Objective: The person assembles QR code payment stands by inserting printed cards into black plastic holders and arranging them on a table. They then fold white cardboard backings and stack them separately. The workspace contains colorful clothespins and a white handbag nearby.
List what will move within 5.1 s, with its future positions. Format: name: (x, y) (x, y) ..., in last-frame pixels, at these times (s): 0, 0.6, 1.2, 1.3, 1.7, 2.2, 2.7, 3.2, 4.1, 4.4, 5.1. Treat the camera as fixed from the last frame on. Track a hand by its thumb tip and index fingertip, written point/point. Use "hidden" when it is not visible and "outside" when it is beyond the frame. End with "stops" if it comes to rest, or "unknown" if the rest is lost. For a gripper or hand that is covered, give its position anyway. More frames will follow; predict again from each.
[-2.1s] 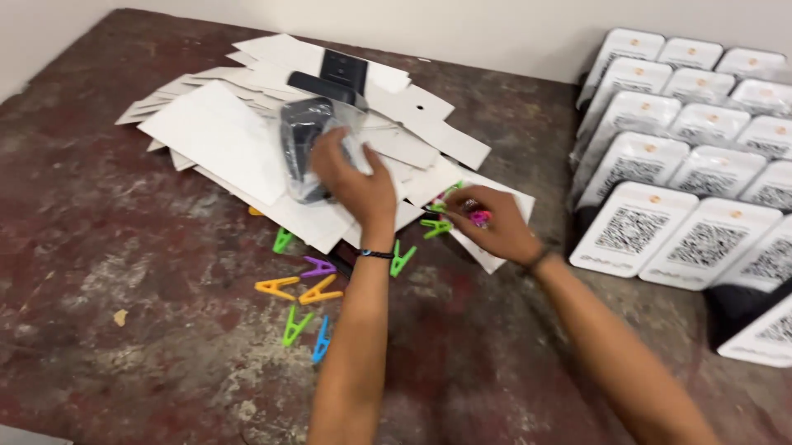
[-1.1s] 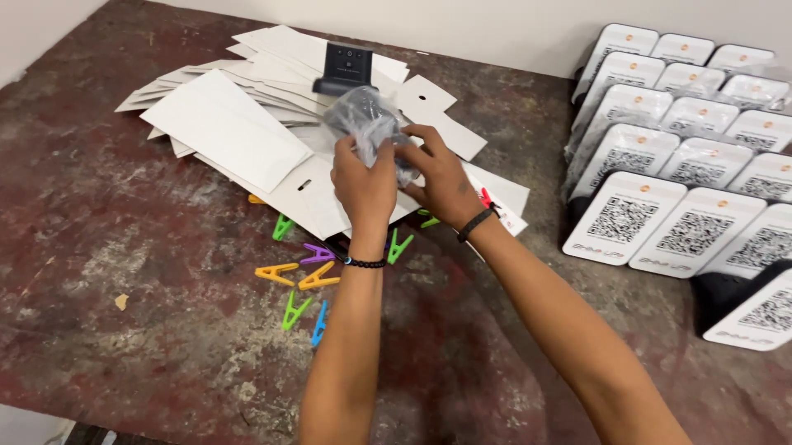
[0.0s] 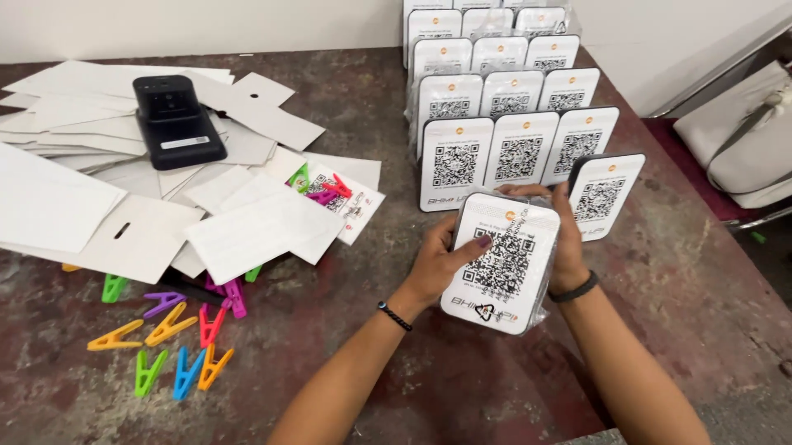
plastic-wrapped QR code stand: (501, 262) (492, 260) (505, 216) (509, 217) (513, 214) (526, 201) (532, 198) stops
black stand with white QR face: (177, 121) (177, 121) (177, 121) (177, 121) (177, 121) (177, 121) (177, 121) (177, 121) (182, 111) (205, 99) (436, 209)
left hand: (485, 243)/(491, 224) (480, 241)/(479, 223) (499, 207)/(482, 197) (499, 211)/(479, 199) (484, 231)/(472, 198) (504, 223)/(483, 196) (499, 230)/(489, 199) (451, 218)/(446, 196) (172, 171)/(146, 151) (175, 173)/(155, 151) (418, 216)/(404, 180)
right hand: (560, 183)/(514, 192) (522, 215)/(522, 204) (535, 200)/(547, 186) (536, 200)/(551, 186) (567, 192)/(582, 183) (550, 197)/(556, 191) (530, 207)/(541, 198) (476, 234)/(479, 228) (184, 167)/(165, 119) (200, 97)/(211, 87) (431, 161)/(439, 146)

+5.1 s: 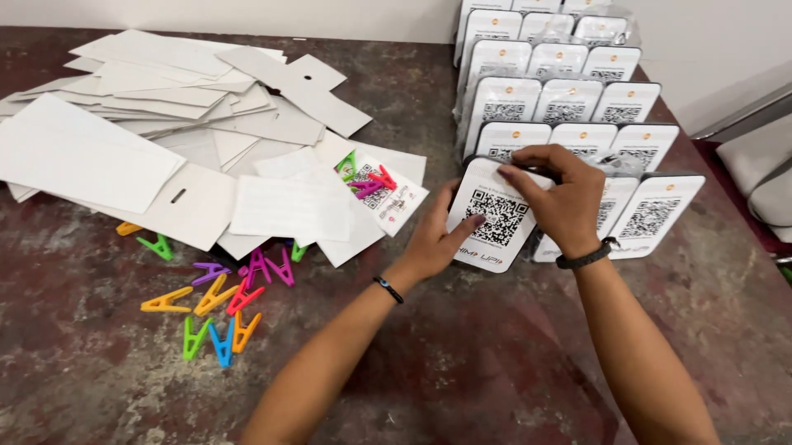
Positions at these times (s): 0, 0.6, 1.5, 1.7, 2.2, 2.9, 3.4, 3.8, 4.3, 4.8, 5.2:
black stand with white QR face: (493, 215) (512, 221) stops
white paper sheets: (295, 204) (295, 204) (295, 204) (295, 204) (295, 204) (279, 209) (171, 203) (108, 184) (60, 226) stops
printed QR card with clothespins on it: (380, 190) (380, 190) (380, 190) (380, 190) (380, 190) (380, 190) (342, 186) (318, 175) (315, 181) (321, 186) (321, 186)
left hand: (482, 219)/(469, 183) (499, 227)/(483, 199) (490, 244)/(481, 215) (487, 246)/(481, 217) (485, 249)/(481, 216) (402, 236)/(394, 213) (276, 211)/(263, 190) (222, 188)/(211, 172) (265, 175)/(261, 167) (215, 159)/(203, 150) (204, 160)/(193, 146)
right hand: (505, 167)/(515, 153) (594, 227)/(595, 224) (642, 224)/(649, 224) (659, 222)/(690, 213) (639, 232)/(663, 215) (516, 260)/(513, 242) (310, 204)/(330, 157) (262, 196)/(273, 155) (293, 170)/(298, 145) (196, 126)/(187, 95) (139, 100)/(119, 73)

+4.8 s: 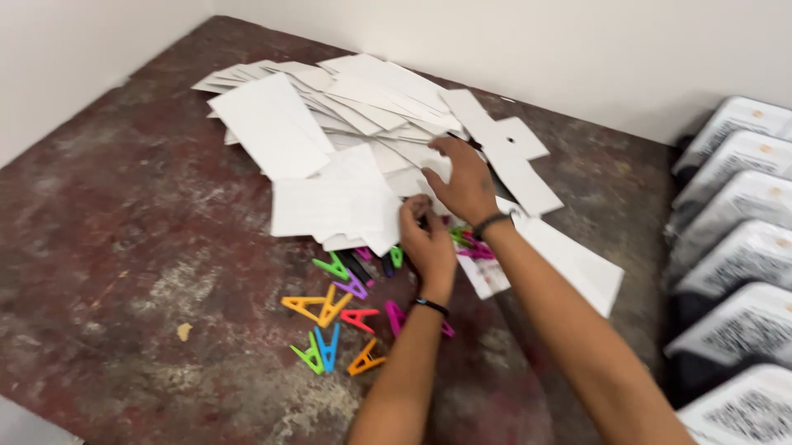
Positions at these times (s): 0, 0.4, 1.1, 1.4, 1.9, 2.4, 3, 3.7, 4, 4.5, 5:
T-shaped white cardboard backing: (505, 148) (505, 148) (505, 148) (505, 148) (505, 148) (514, 153) (566, 163) (556, 175) (535, 179) (601, 199) (619, 223)
T-shaped white cardboard backing: hidden hidden (465, 15) (453, 142) (452, 135) (404, 147) (492, 178) (532, 169) (514, 196) (553, 220) (501, 192)
left hand: (430, 209)/(424, 198) (420, 206)/(416, 190) (407, 199)/(414, 188) (407, 202)/(401, 190) (441, 210)/(419, 192) (428, 200)/(432, 198) (513, 232)/(504, 207) (517, 227)/(552, 222) (526, 239)/(527, 221) (547, 253)/(538, 228) (516, 231)/(517, 217)
right hand: (428, 174)/(435, 145) (378, 130)/(373, 104) outside/(529, 19) (491, 191)/(491, 165) (452, 188)/(468, 156) (516, 211)/(543, 196) (625, 234)/(616, 227) (580, 246)/(582, 230) (571, 264)/(556, 244) (601, 232)/(596, 217) (652, 232)/(638, 216)

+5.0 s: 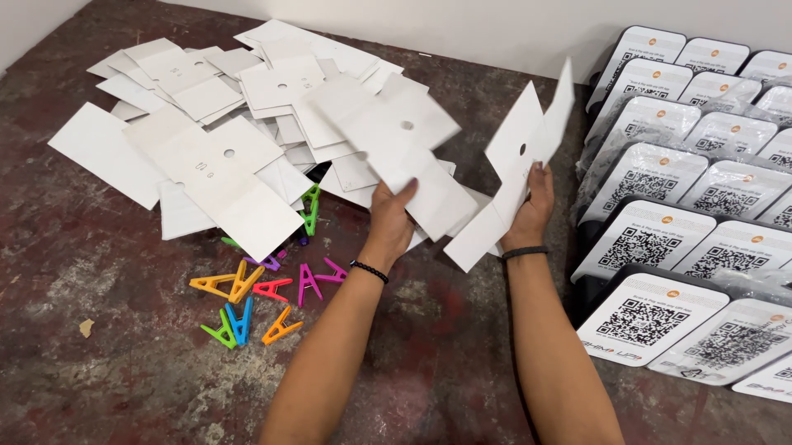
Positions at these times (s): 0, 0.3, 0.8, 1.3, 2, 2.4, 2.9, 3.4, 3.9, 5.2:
T-shaped white cardboard backing: (525, 163) (504, 167) (495, 169) (457, 146) (405, 145) (387, 151) (372, 122) (379, 149) (424, 153) (421, 148)
T-shaped white cardboard backing: (396, 146) (433, 175) (424, 156) (433, 207) (429, 204) (423, 207) (368, 160) (412, 78) (434, 103) (424, 140)
left hand: (415, 183)/(417, 169) (430, 206)/(434, 190) (438, 191)/(438, 182) (420, 178)/(425, 173) (406, 173)/(413, 168) (399, 175)/(405, 163) (425, 183)/(426, 170) (406, 176)/(393, 164) (378, 165)/(373, 156) (395, 171)/(385, 155)
right hand: (538, 165)/(528, 152) (513, 168)/(520, 150) (524, 179)/(524, 168) (467, 181)/(474, 174) (503, 173)/(507, 178) (486, 179)/(494, 192) (457, 188)/(467, 201) (474, 178)/(486, 166) (515, 168)/(522, 162) (511, 169)/(526, 159)

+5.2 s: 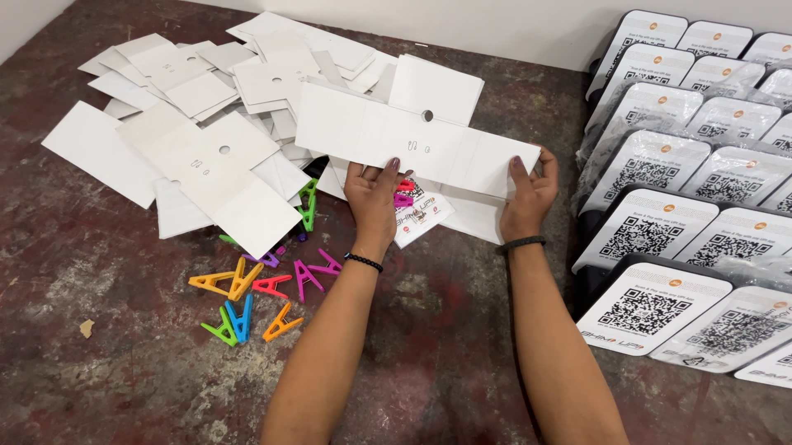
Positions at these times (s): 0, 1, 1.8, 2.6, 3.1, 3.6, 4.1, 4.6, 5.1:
T-shaped white cardboard backing: (421, 138) (432, 135) (426, 136) (494, 78) (492, 80) (492, 78) (493, 78) stops
T-shaped white cardboard backing: (423, 130) (432, 135) (426, 136) (494, 81) (492, 82) (492, 81) (493, 80) stops
left hand: (394, 163)/(384, 146) (409, 167)/(399, 153) (407, 166)/(396, 155) (464, 91)/(436, 76) (465, 113)/(456, 85) (471, 119)/(458, 92) (474, 121)/(458, 91) (479, 118)/(456, 83) (484, 110)/(456, 83)
right hand: (514, 159)/(530, 148) (529, 154)/(523, 148) (494, 170)/(493, 163) (543, 97)/(543, 93) (544, 101)/(542, 103) (516, 100)/(521, 95) (491, 109)/(493, 100) (496, 106)/(502, 99) (494, 109)/(505, 98)

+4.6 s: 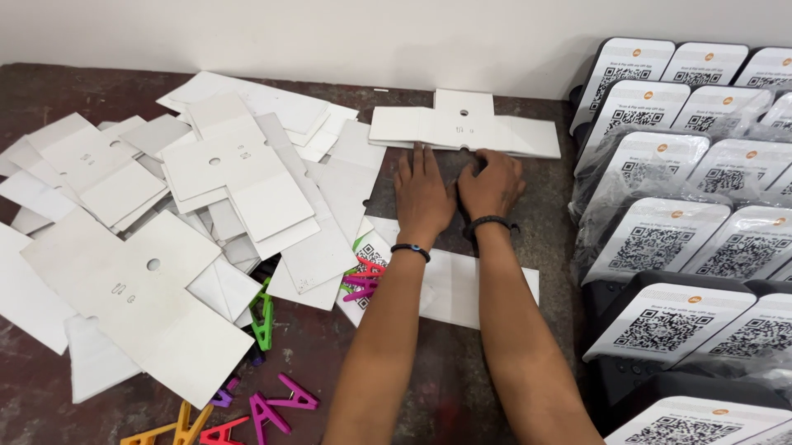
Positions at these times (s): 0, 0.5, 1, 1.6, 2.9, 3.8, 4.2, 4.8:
bunch of white cardboard backings: (236, 162) (236, 162) (236, 162) (236, 162) (236, 162) (290, 174) (289, 173) (365, 195)
left hand: (453, 183)/(423, 147) (458, 175)/(423, 146) (456, 171)/(418, 137) (453, 170)/(422, 140) (288, 254)/(261, 244) (282, 255)/(256, 251) (279, 251)/(262, 238) (306, 276)/(312, 257)
right hand: (471, 168)/(476, 158) (469, 171)/(479, 156) (466, 174)/(489, 144) (475, 168)/(492, 148) (311, 265)/(330, 229) (319, 275)/(315, 253) (319, 277)/(317, 258) (400, 218)/(403, 197)

